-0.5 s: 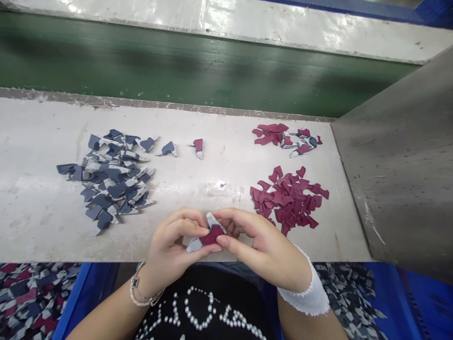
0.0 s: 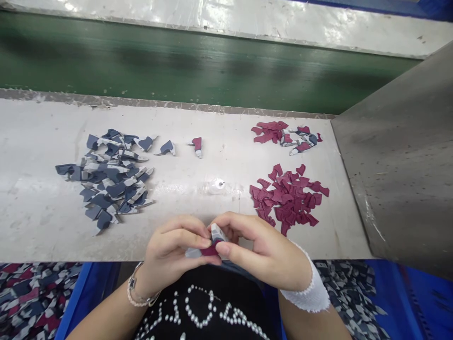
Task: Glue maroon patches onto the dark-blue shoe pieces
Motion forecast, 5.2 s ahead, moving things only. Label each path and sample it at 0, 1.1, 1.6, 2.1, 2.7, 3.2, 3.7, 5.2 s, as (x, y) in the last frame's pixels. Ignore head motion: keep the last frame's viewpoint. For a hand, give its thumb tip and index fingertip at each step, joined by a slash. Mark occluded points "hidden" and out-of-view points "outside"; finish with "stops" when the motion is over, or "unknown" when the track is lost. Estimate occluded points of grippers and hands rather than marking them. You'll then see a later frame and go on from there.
clear plastic glue bottle: (219, 186) (219, 186) (219, 186) (219, 186) (219, 186) (227, 187) (293, 231) (257, 237)
dark-blue and grey shoe piece: (210, 242) (210, 228) (215, 227) (212, 235) (191, 143) (225, 142) stops
maroon patch: (210, 249) hidden (213, 235) (202, 184) (193, 141) (226, 141) stops
dark-blue and grey shoe piece: (167, 148) (167, 148) (167, 148) (167, 148) (167, 148) (167, 147) (188, 202) (207, 224)
left hand: (217, 260)/(208, 248) (211, 234)/(201, 232) (211, 241)/(206, 232) (211, 244)/(212, 232) (192, 147)/(188, 141) (169, 152)/(174, 141) (185, 193)/(191, 196) (215, 236)/(208, 216)
right hand: (215, 246)/(210, 239) (221, 235)/(200, 224) (220, 233)/(205, 226) (220, 241)/(205, 237) (226, 198)/(226, 176) (232, 190)/(224, 182) (285, 260)/(263, 217) (226, 251)/(242, 233)

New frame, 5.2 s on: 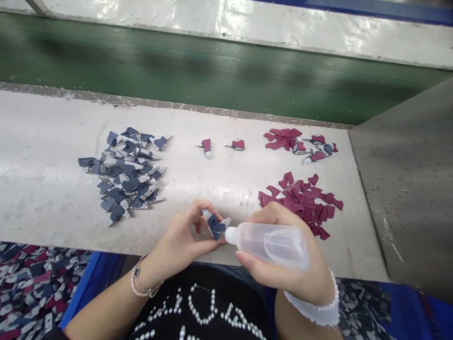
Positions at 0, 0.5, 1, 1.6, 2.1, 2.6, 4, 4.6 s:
clear plastic glue bottle: (270, 245) (256, 238) (249, 243) (252, 243) (254, 242) (255, 240) (256, 252) (260, 257)
left hand: (223, 239)/(216, 218) (218, 239)/(217, 218) (217, 240)/(216, 218) (217, 239)/(217, 216) (217, 240)/(217, 217) (216, 239)/(217, 216) (216, 235)/(216, 216) (218, 231)/(214, 213)
right hand: (235, 255)/(252, 238) (225, 244)/(238, 234) (222, 244)/(235, 239) (221, 245)/(233, 238) (223, 245)/(236, 237) (222, 244)/(234, 235) (225, 257)/(237, 251) (230, 254)/(243, 253)

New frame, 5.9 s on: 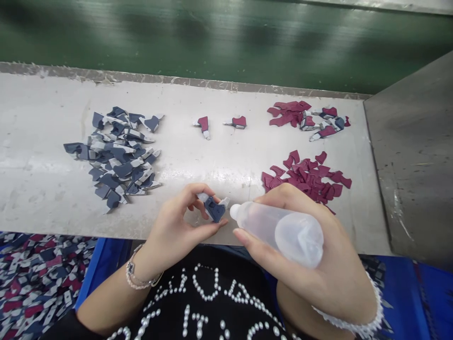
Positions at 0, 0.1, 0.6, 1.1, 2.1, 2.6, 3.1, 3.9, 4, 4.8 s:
clear plastic glue bottle: (277, 231) (290, 229) (246, 190) (215, 182) (210, 180) stops
dark-blue and grey shoe piece: (214, 208) (212, 207) (196, 206) (193, 200) (222, 207) (220, 209) (219, 210) (219, 217) (219, 218) (219, 221)
maroon patch: hidden hidden hidden hidden (249, 195) (236, 213) (226, 211) (223, 221) (223, 221) (222, 225)
left hand: (221, 219)/(214, 197) (221, 218)/(211, 197) (212, 218)/(193, 201) (200, 205)/(191, 194) (228, 216)/(218, 206) (226, 217)/(218, 211) (225, 218)/(217, 212) (225, 231)/(216, 221) (226, 233)/(216, 222) (225, 233)/(221, 224)
right hand: (241, 229)/(257, 227) (247, 231)/(263, 216) (236, 207)/(241, 180) (218, 192)/(212, 163) (256, 195)/(251, 197) (244, 211)/(244, 212) (237, 206)/(239, 214) (232, 210)/(224, 212) (232, 211)/(226, 216) (231, 211)/(235, 230)

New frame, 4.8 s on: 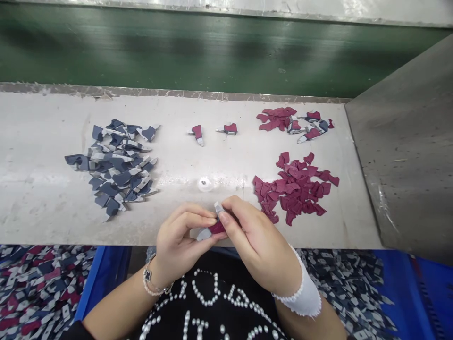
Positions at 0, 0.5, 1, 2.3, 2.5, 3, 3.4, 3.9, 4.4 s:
clear plastic glue bottle: (204, 184) (204, 184) (204, 184) (204, 184) (204, 184) (204, 184) (205, 189) (244, 186) (294, 207)
dark-blue and grey shoe piece: (214, 223) (217, 213) (210, 230) (236, 304) (244, 283) (232, 270) (189, 137) (185, 141) (185, 141)
maroon patch: (217, 227) (213, 219) hidden hidden hidden hidden (191, 136) (185, 139) (185, 139)
dark-blue and grey shoe piece: (149, 133) (149, 133) (149, 133) (149, 133) (149, 133) (149, 133) (149, 133) (165, 155) (193, 193)
left hand: (219, 233)/(215, 224) (213, 224)/(214, 214) (222, 243)/(210, 239) (270, 336)/(247, 301) (269, 319)/(245, 285) (237, 306)/(215, 280) (186, 138)/(182, 133) (156, 130)/(151, 131) (198, 201)/(192, 183)
right hand: (223, 212)/(227, 229) (222, 217)/(216, 220) (221, 235)/(208, 237) outside (253, 313)/(283, 332) (260, 272)/(257, 261) (207, 197)/(201, 179) (249, 187)/(236, 171) (304, 228)/(262, 193)

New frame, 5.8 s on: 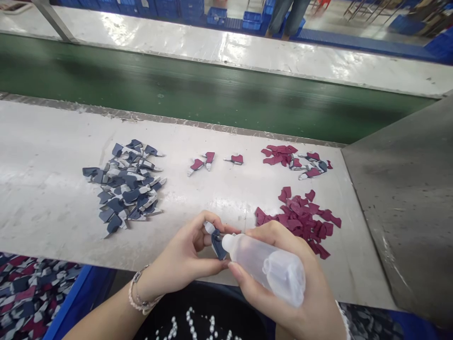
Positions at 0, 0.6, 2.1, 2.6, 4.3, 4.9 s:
clear plastic glue bottle: (265, 266) (262, 274) (272, 293) (273, 294) hidden hidden
left hand: (232, 264)/(221, 234) (229, 264)/(220, 234) (224, 258)/(219, 234) (224, 255)/(220, 233) unknown
right hand: (234, 261)/(240, 249) (229, 269)/(241, 263) (244, 284)/(251, 283) (246, 278)/(261, 287) unknown

